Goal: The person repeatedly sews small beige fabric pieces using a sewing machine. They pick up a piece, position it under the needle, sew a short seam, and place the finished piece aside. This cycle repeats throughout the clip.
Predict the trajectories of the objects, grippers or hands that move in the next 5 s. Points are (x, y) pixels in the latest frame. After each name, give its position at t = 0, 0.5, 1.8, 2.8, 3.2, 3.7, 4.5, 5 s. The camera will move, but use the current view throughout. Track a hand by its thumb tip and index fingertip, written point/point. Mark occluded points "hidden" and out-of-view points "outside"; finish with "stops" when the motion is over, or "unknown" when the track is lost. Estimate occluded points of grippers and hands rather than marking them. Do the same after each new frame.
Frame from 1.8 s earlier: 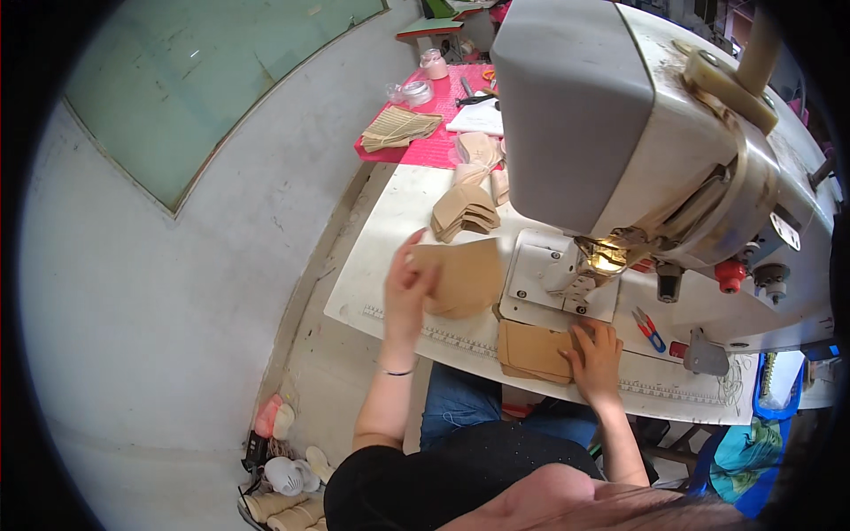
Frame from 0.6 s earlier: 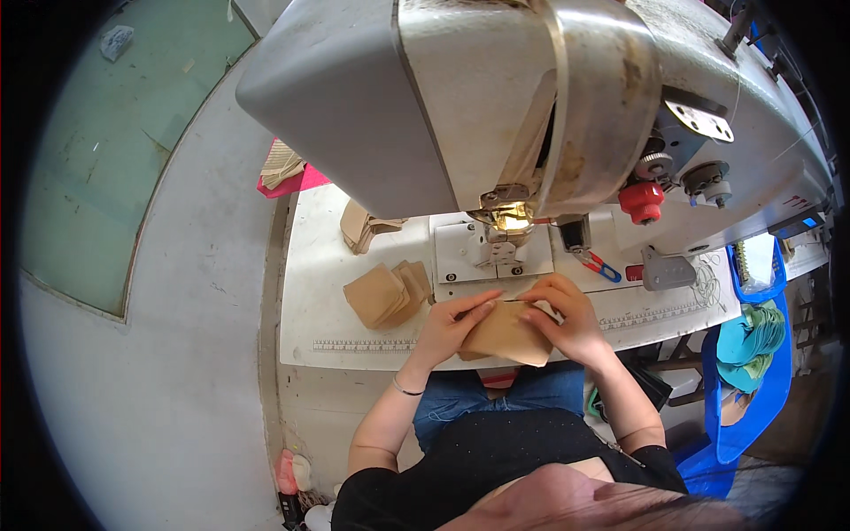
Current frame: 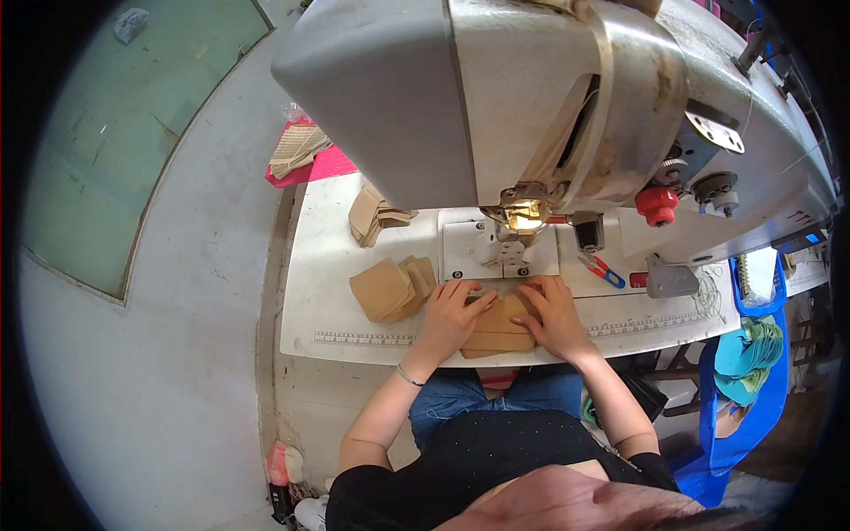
beige fabric piece: (501, 316) (497, 315) (500, 302) (494, 242) (495, 244) (495, 229) (336, 299) (386, 287)
left hand: (484, 310)/(492, 293) (480, 316)/(484, 289) (500, 291)/(497, 283) (485, 230)/(485, 214) (486, 235)/(486, 225) (462, 205)/(463, 194) (346, 292)/(335, 269) (406, 270)/(378, 244)
right hand: (519, 318)/(522, 289) (522, 319)/(518, 302) (524, 296)/(517, 293) (505, 240)/(494, 268) (506, 244)/(493, 269) (514, 245)/(493, 257) (534, 296)/(532, 289) (514, 317)/(519, 294)

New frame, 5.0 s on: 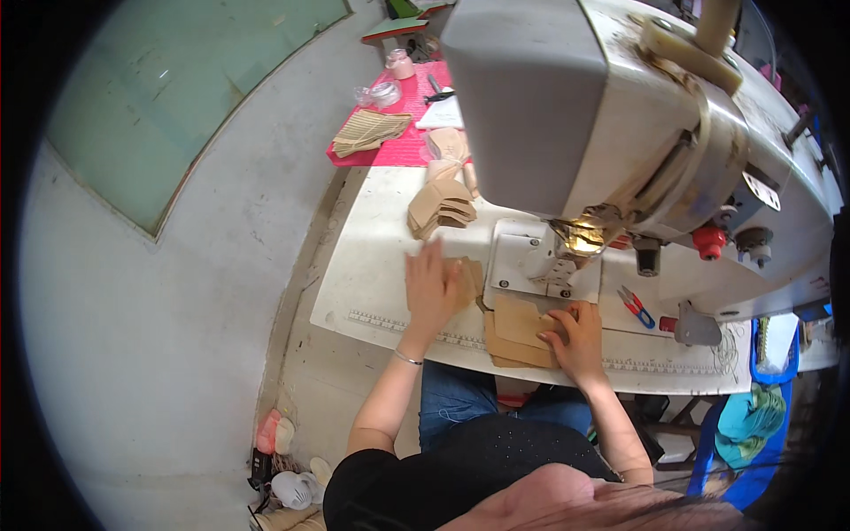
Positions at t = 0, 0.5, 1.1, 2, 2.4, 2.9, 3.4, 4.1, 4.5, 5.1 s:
beige fabric piece: (526, 323) (540, 314) (544, 327) (547, 256) (546, 255) (545, 255) (546, 254) (542, 244) (428, 273) (444, 274)
left hand: (457, 269)/(437, 239) (528, 319)/(527, 310) (538, 324)/(540, 304) (544, 243)/(543, 236) (542, 238)/(544, 234) (543, 246)/(547, 243) (542, 244)/(545, 239) (516, 215)/(517, 210) (414, 270)/(404, 247) (517, 339)/(518, 314)
right hand: (548, 336)/(558, 315) (578, 315)/(593, 293) (566, 326)/(566, 322) (563, 262)/(550, 287) (561, 258)/(545, 288) (557, 260)/(542, 276) (560, 260)/(541, 271) (554, 332)/(560, 312) (546, 344)/(552, 321) (552, 342)/(557, 322)

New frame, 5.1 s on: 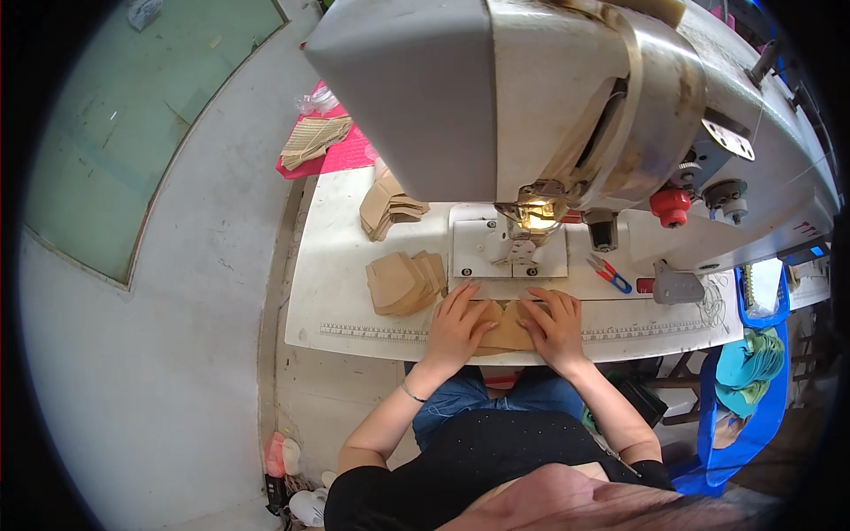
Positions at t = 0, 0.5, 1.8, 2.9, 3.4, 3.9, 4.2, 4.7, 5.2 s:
beige fabric piece: (505, 325) (508, 324) (509, 315) (501, 239) (502, 241) (488, 228) (492, 235) (386, 282) (387, 282)
beige fabric piece: hidden hidden hidden (497, 324) (497, 324) (497, 324) (497, 324) (495, 322) (513, 299)
left hand: (490, 325)/(486, 301) (489, 326)/(484, 300) (503, 293)/(495, 278) (495, 218)/(496, 209) (493, 217)/(497, 212) (444, 195)/(448, 195) (468, 211)/(462, 194) (358, 283)/(335, 272) (493, 307)/(493, 292)
right hand: (526, 323)/(528, 302) (526, 336)/(532, 329) (531, 307)/(525, 306) (514, 239)/(502, 266) (517, 240)/(499, 266) (531, 272)/(515, 279) (519, 325)/(521, 298) (521, 327)/(524, 309) (552, 291)/(563, 263)

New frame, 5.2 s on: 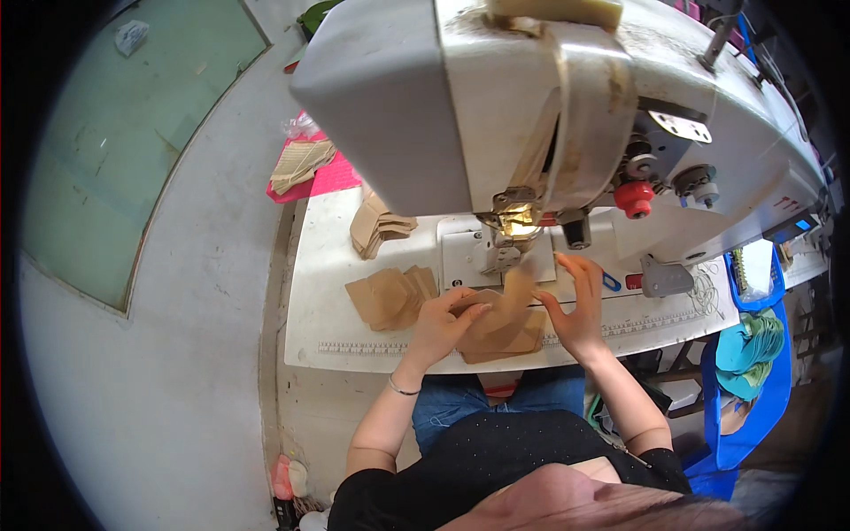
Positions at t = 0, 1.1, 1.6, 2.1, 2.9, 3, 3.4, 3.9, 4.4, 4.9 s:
beige fabric piece: (505, 305) (481, 267) (477, 253) (476, 248) (475, 244) (474, 240) (472, 236) (384, 286) (380, 296) (380, 296)
beige fabric piece: hidden (502, 332) (502, 332) (502, 332) (502, 332) (502, 332) (502, 332) (485, 333) (483, 334) (502, 330)
left hand: (486, 315)/(485, 300) (491, 258)/(489, 250) (484, 238)/(483, 227) (481, 229)/(482, 214) (476, 221)/(480, 209) (472, 216)/(476, 204) (437, 208)/(444, 206) (368, 283)/(350, 260) (477, 331)/(466, 294) (500, 322)/(500, 308)
right hand: (542, 295)/(551, 266) (512, 270)/(506, 283) (504, 250)/(499, 280) (501, 244)/(491, 274) (501, 247)/(487, 268) (502, 245)/(486, 261) (524, 305)/(521, 300) (519, 333)/(518, 307) (530, 323)/(527, 316) (522, 322)/(515, 316)

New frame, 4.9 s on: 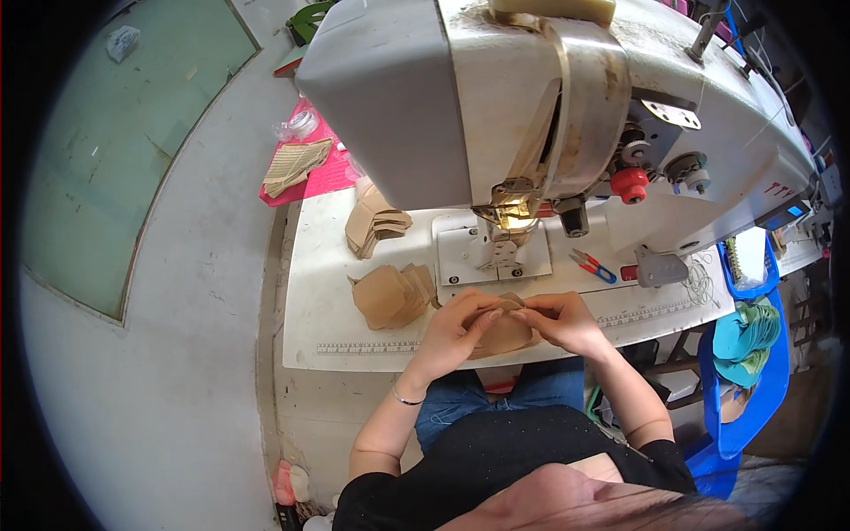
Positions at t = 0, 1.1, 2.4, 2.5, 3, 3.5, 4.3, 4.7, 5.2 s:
beige fabric piece: (381, 295) (381, 295) (381, 295) (381, 295) (381, 295) (386, 303) (395, 318) (371, 340) (386, 346)
beige fabric piece: (501, 323) (478, 243) (473, 237) (475, 232) (474, 216) (355, 307) (365, 292) (395, 253) (389, 289)
left hand: (498, 316)/(497, 302) (475, 224)/(476, 220) (472, 219)/(475, 214) (466, 211)/(470, 208) (467, 204)/(464, 185) (360, 299)/(342, 273) (373, 279)/(359, 236) (399, 245)/(385, 218) (390, 277)/(387, 236)
right hand: (519, 315)/(511, 309) (500, 242)/(493, 273) (498, 238)/(487, 264) (499, 242)/(482, 260) (525, 299)/(520, 292) (526, 323)/(524, 298) (523, 318)/(518, 295) (421, 337)/(408, 310) (418, 318)/(413, 309)

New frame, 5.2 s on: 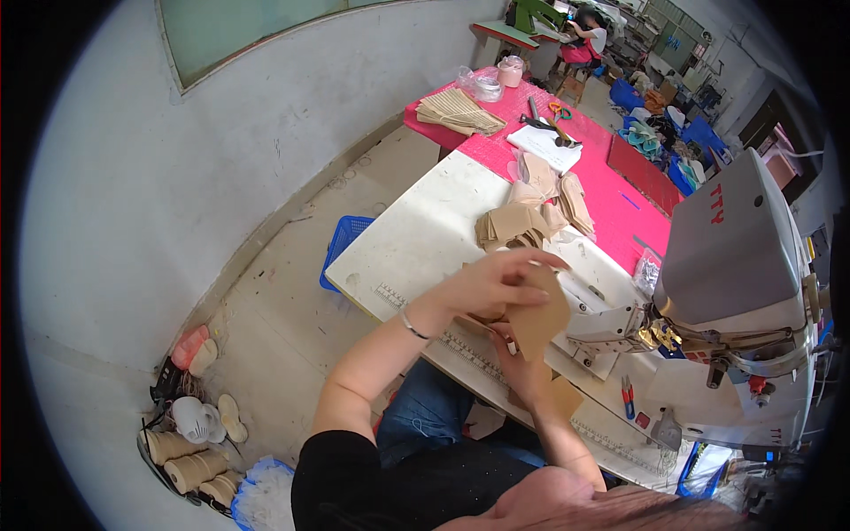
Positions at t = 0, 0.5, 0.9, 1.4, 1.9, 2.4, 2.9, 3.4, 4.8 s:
beige fabric piece: (454, 339) (463, 356) (558, 338) (535, 307) (517, 301) (497, 294) stops
beige fabric piece: (538, 309) (490, 295) (488, 287) (488, 287) hidden hidden hidden hidden hidden
beige fabric piece: (564, 396) (564, 396) (564, 396) (564, 396) (564, 396) (542, 388) (547, 389) (558, 389) (605, 326)
left hand: (538, 297)/(556, 263) (487, 284)/(481, 251) (504, 346)/(494, 294) (527, 315)/(523, 288) (515, 285)/(515, 260) (535, 361)/(548, 330) (534, 376)/(540, 364) (571, 381)/(577, 368) (610, 313)/(608, 305)
right hand: (495, 337)/(497, 326) (496, 367)/(493, 362) (570, 363)/(569, 360) (567, 361)/(570, 341) (564, 370)/(565, 355) (577, 401)/(577, 392) (567, 397)/(582, 384) (577, 396)/(572, 386) (629, 336)/(604, 352)

